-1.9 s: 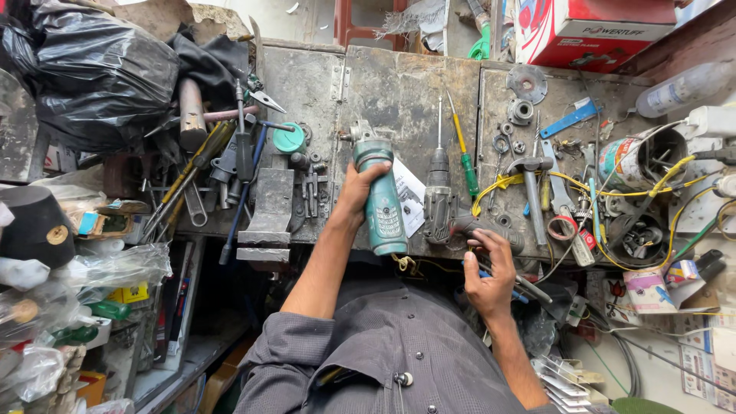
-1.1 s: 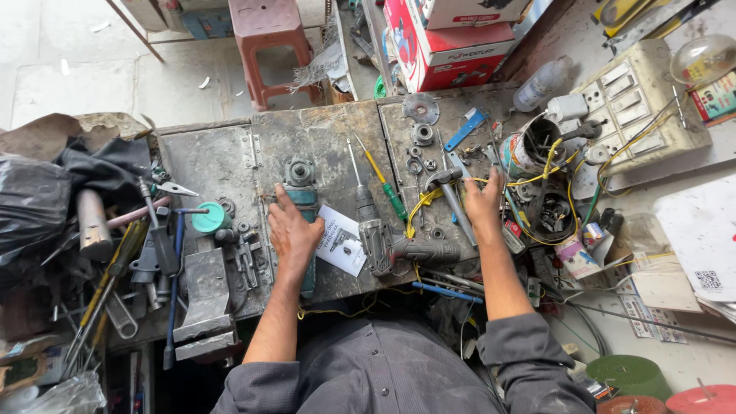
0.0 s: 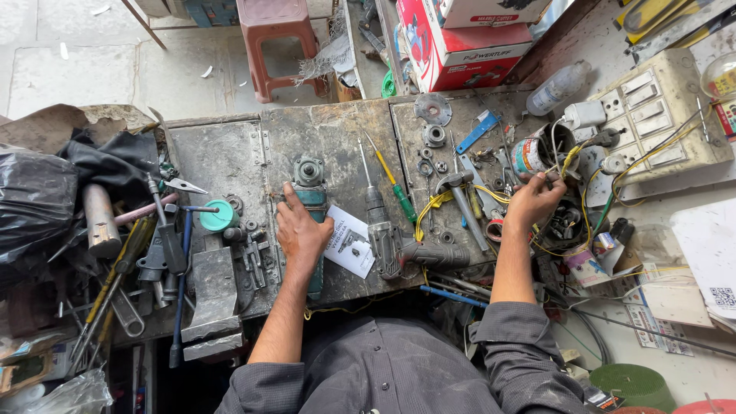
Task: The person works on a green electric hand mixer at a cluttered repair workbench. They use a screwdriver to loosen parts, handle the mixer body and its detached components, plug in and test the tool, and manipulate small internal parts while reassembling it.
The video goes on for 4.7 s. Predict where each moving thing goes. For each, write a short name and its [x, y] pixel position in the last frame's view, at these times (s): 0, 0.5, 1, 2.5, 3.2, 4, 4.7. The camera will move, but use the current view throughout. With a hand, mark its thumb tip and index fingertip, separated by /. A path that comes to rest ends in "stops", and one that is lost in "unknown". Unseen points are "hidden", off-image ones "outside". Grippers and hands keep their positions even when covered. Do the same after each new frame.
yellow power cord: [485, 190] [482, 190] [485, 182] [472, 174] [473, 174] [473, 172] [469, 193]
white plug adapter: [584, 115] [584, 115] [584, 115] [573, 110] [573, 109] [569, 109] [541, 146]
left hand: [328, 220]/[282, 183] [327, 220]/[282, 183] [324, 219]/[279, 182] [316, 211]/[271, 174] [315, 208]/[270, 171] [317, 209]/[273, 172] [312, 215]/[269, 178]
right hand: [543, 171]/[547, 169] [510, 175]/[504, 172] [594, 116]/[567, 141] [584, 94]/[544, 109] [576, 93]/[550, 109] [569, 94]/[547, 105] [552, 131]/[525, 149]

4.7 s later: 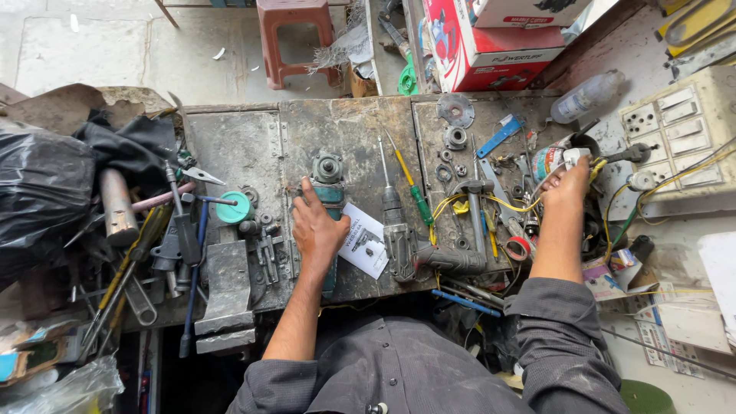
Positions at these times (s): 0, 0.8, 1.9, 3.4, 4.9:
yellow power cord: [501, 202] [505, 198] [507, 194] [512, 179] [511, 176]
right hand: [597, 143]/[567, 160] [582, 159]/[583, 155] [581, 123]/[586, 122] [627, 112]/[613, 107] [645, 103]/[633, 103]

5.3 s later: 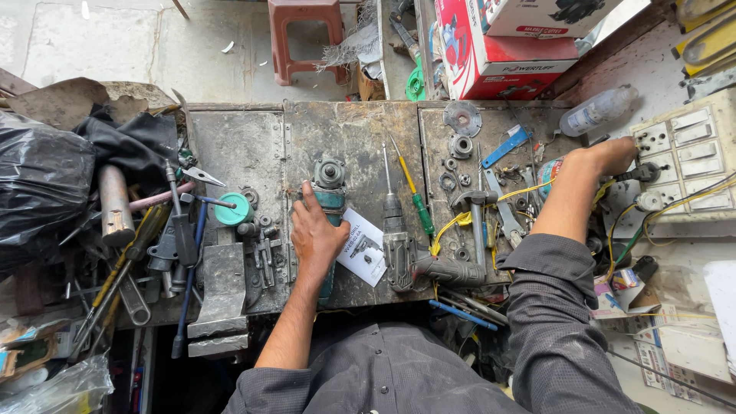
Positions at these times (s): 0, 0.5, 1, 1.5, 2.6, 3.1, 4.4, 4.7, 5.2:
green electric power tool (angle grinder): [329, 221] [327, 221] [314, 229] [347, 265] [367, 303] [355, 299] [377, 302] stops
yellow power cord: [514, 194] [512, 196] [507, 209] [507, 209] [507, 209] [512, 203] [514, 195] stops
left hand: [341, 224]/[300, 180] [341, 225]/[299, 181] [334, 222]/[283, 190] [349, 230]/[347, 228] [377, 278]/[369, 265] [361, 276]/[353, 260] [397, 291]/[366, 255] [404, 300]/[372, 255] [405, 303]/[372, 256]
right hand: [645, 134]/[644, 133] [629, 135]/[640, 139] [440, 231]/[440, 217] [383, 339]/[387, 307] [529, 203]/[545, 191] [607, 154]/[611, 152] [598, 159]/[603, 157] [603, 167]/[608, 163] [597, 166]/[602, 159]

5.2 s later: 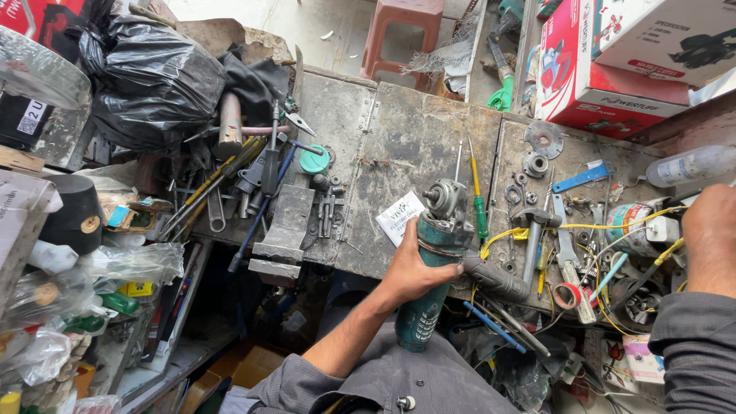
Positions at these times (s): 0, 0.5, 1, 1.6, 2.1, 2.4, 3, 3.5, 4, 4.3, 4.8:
left hand: [460, 269]/[437, 222] [460, 270]/[437, 222] [462, 278]/[437, 226] [464, 277]/[439, 229] [464, 278]/[439, 229] [458, 245]/[437, 213] [455, 249]/[446, 234] [459, 256]/[439, 233] [462, 260]/[440, 234] [458, 255]/[440, 231] [456, 255]/[434, 229]
right hand: [689, 210]/[695, 205] [685, 214]/[691, 205] [685, 217]/[694, 203] [591, 216]/[613, 205] [464, 296]/[466, 274] [444, 347]/[460, 297] [435, 358]/[452, 324] [431, 368]/[453, 334] [430, 367]/[452, 335] [428, 360]/[450, 328] [435, 359]/[449, 327]

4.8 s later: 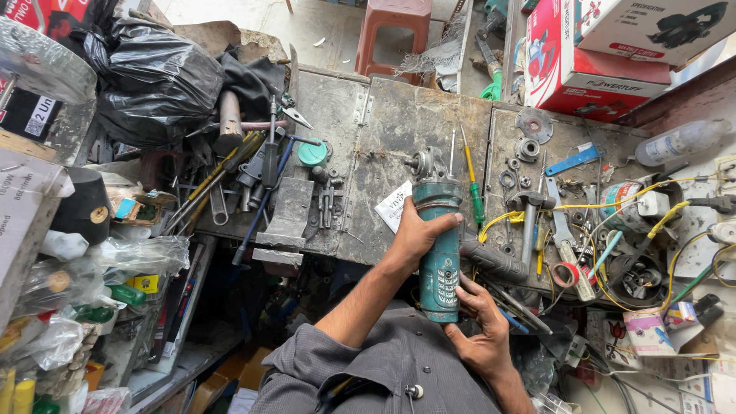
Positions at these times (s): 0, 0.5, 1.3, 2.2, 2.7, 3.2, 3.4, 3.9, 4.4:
right hand: [444, 322]/[456, 289] [494, 303]/[500, 257] [691, 155]/[702, 156] [696, 162]/[703, 166] [693, 162]/[700, 167] [690, 164]/[696, 169] [689, 164]/[696, 168] [690, 167]/[699, 171] [685, 166]/[691, 170]

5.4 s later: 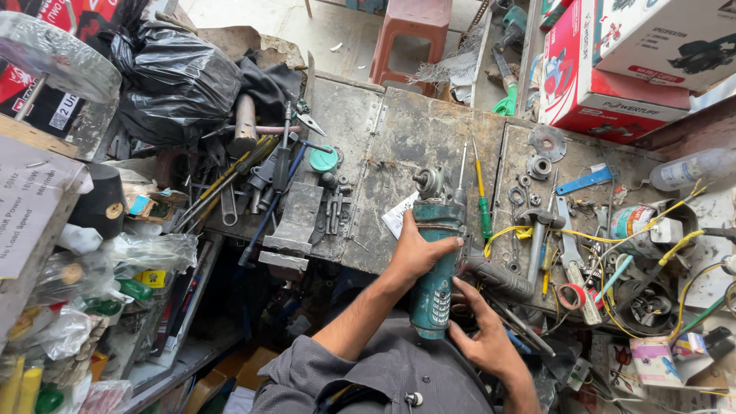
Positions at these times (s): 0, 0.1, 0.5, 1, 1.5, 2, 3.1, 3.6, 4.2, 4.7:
green electric power tool (angle grinder): [436, 253] [437, 255] [439, 260] [440, 268] [427, 256] [406, 219] [396, 201] [395, 192] stops
left hand: [459, 240]/[431, 213] [461, 240]/[434, 214] [461, 246]/[438, 220] [462, 255]/[440, 231] [450, 241]/[423, 217] [423, 219]/[395, 189] [408, 208]/[382, 170] [406, 204]/[382, 168] stops
right hand: [447, 326]/[454, 277] [447, 340]/[452, 290] [436, 351]/[450, 308] [430, 352]/[452, 316] [420, 337]/[439, 296] [436, 325]/[441, 297] [440, 197]/[443, 184] [413, 157]/[416, 144] stops

